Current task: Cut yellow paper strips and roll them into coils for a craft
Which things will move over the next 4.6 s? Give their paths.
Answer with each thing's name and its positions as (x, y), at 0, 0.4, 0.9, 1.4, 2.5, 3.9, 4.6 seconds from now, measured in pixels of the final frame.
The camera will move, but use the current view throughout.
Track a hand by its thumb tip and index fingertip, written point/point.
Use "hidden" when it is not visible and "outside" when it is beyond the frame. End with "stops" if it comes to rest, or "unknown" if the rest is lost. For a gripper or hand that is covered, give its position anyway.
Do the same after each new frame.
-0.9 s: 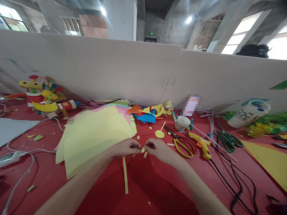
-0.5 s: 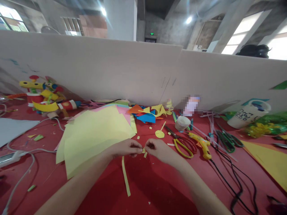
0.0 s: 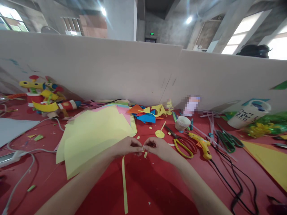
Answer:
left hand: (144, 150)/(143, 154) (144, 150)/(143, 154) (145, 151)/(144, 156) (145, 150)/(144, 156) (144, 154)/(144, 157) (144, 145)/(144, 148) (142, 144)/(142, 146)

